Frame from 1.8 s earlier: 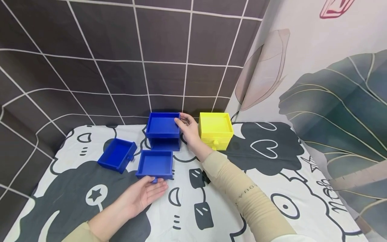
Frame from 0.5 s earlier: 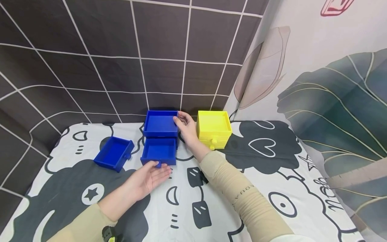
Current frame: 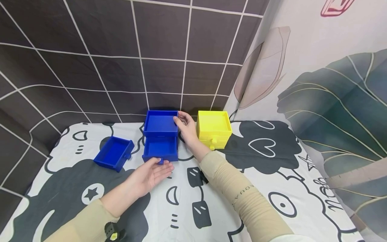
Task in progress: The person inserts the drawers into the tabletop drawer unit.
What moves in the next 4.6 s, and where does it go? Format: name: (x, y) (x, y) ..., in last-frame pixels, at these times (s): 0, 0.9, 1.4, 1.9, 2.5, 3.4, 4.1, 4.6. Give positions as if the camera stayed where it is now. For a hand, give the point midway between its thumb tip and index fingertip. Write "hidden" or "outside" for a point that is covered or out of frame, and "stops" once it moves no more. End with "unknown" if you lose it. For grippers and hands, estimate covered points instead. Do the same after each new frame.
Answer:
blue plastic drawer with knob: (161, 148) (161, 143) (161, 141) (161, 139) stops
left hand: (167, 161) (167, 153) (167, 149) (167, 143) (167, 141) (161, 146) (151, 155) (144, 157)

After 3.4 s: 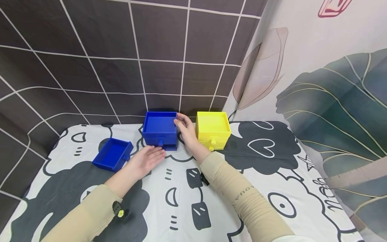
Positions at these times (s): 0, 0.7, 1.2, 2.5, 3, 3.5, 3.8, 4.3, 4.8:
blue plastic drawer with knob: (112, 155) (112, 155) (112, 155) (112, 155) (110, 156) (109, 158) (112, 160) (120, 163) (131, 167)
left hand: (160, 148) (150, 156) (143, 159) (129, 155) (126, 155) (124, 160) (126, 164) (135, 170) (144, 177)

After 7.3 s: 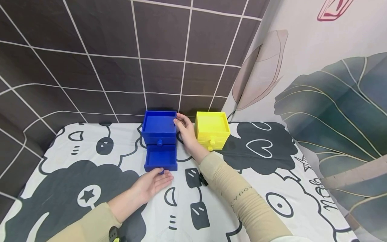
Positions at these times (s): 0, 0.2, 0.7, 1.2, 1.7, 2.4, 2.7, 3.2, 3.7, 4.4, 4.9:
blue plastic drawer with knob: (161, 159) (161, 159) (161, 158) (160, 156) (160, 153) (160, 151) (160, 149) stops
left hand: (168, 171) (167, 170) (166, 168) (166, 166) (166, 162) (166, 157) (165, 154) (166, 150) (166, 149) (164, 151) (154, 153)

